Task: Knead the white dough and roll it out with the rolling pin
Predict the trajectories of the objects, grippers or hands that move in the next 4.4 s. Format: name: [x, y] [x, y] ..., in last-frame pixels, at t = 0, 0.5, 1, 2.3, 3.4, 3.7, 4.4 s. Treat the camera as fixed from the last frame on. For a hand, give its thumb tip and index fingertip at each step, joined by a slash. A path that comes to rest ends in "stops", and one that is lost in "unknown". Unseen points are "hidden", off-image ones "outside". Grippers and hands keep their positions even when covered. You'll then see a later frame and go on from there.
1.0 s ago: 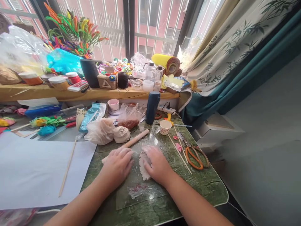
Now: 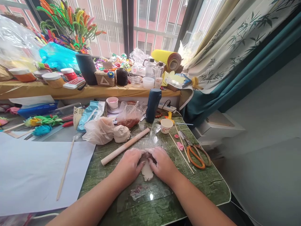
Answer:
small piece of white dough: [147, 168] [147, 169] [147, 171] [148, 166] [147, 166] [149, 167] [149, 176]
left hand: [142, 163]/[146, 157] [144, 158]/[146, 160] [142, 161]/[146, 158] [144, 179]/[149, 155] [143, 176]/[148, 157] [144, 175]/[148, 164] [143, 186]/[149, 175]
right hand: [150, 159]/[144, 151] [149, 158]/[147, 157] [148, 162]/[148, 160] [150, 181]/[149, 154] [149, 179]/[151, 155] [148, 179]/[149, 163] [149, 188]/[151, 176]

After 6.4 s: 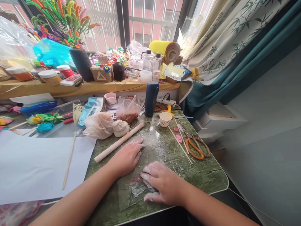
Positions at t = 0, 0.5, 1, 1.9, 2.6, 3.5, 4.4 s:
small piece of white dough: [148, 182] [146, 178] [154, 185] [162, 182] [166, 148] [137, 135] [138, 142]
left hand: [140, 154]/[145, 149] [143, 149]/[147, 144] [143, 150]/[147, 145] [144, 151]/[147, 144] [144, 149]/[146, 144] [137, 140]/[136, 134] [140, 145]/[139, 144]
right hand: [144, 205]/[140, 177] [140, 186]/[140, 177] [151, 194]/[148, 186] [158, 187]/[163, 187] [169, 134]/[167, 141] [141, 135]/[140, 129] [138, 142]/[142, 140]

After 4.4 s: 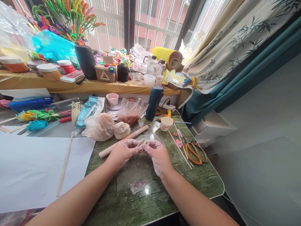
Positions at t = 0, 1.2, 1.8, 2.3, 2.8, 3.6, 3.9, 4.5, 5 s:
small piece of white dough: [142, 145] [154, 164] [165, 148] [146, 150] [143, 149] [147, 154] [153, 143] [151, 161] [157, 143]
left hand: [144, 148]/[142, 148] [151, 170]/[157, 157] [135, 144]/[139, 143] [133, 141]/[136, 137] [135, 142]/[138, 138] [136, 144]/[141, 140] [137, 144]/[141, 141] [137, 144]/[141, 139] [139, 145]/[142, 143]

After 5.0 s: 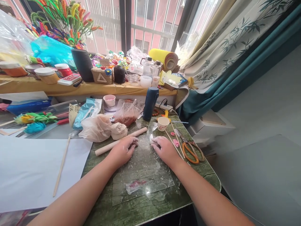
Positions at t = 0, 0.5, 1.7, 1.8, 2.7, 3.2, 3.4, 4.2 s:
small piece of white dough: [154, 143] [159, 164] [160, 149] [159, 155] [162, 168] [158, 177] [156, 182] [129, 192]
right hand: [153, 145]/[151, 143] [158, 166]/[154, 162] [159, 149]/[156, 147] [159, 157]/[155, 153] [159, 170]/[155, 164] [163, 183]/[153, 178] [158, 189]/[151, 183] [129, 199]/[125, 195]

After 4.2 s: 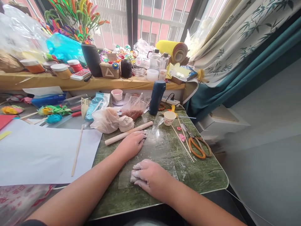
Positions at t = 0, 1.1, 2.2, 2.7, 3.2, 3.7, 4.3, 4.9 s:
small piece of white dough: [135, 178] [129, 180] [131, 162] [123, 154] [127, 156] [136, 154] [130, 150] [137, 159]
left hand: [144, 140]/[147, 139] [142, 141]/[147, 140] [136, 211]/[123, 203] [132, 206]/[124, 197] [139, 207]/[128, 197] [139, 203]/[130, 195] [142, 190]/[129, 184] [141, 196]/[130, 190]
right hand: [135, 184]/[131, 180] [132, 187]/[125, 183] [133, 167]/[129, 165] [123, 157]/[122, 157] [127, 158]/[125, 160] [137, 154]/[134, 155] [132, 152]/[129, 152] [138, 157]/[134, 156]

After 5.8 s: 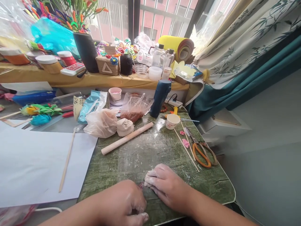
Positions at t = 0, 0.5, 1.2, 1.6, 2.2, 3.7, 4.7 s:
small piece of white dough: [149, 180] [156, 170] [137, 156] [155, 186] [170, 177] [157, 147] [130, 137]
left hand: [142, 221]/[131, 215] [140, 219]/[131, 213] [139, 220]/[130, 216] [142, 219]/[132, 214] [140, 218]/[131, 210] [134, 129]/[142, 133] [133, 130]/[133, 143]
right hand: [151, 183]/[144, 181] [153, 175]/[147, 172] [136, 161]/[132, 161] [161, 193]/[152, 190] [173, 186]/[167, 182] [160, 134]/[158, 143] [159, 135]/[145, 141]

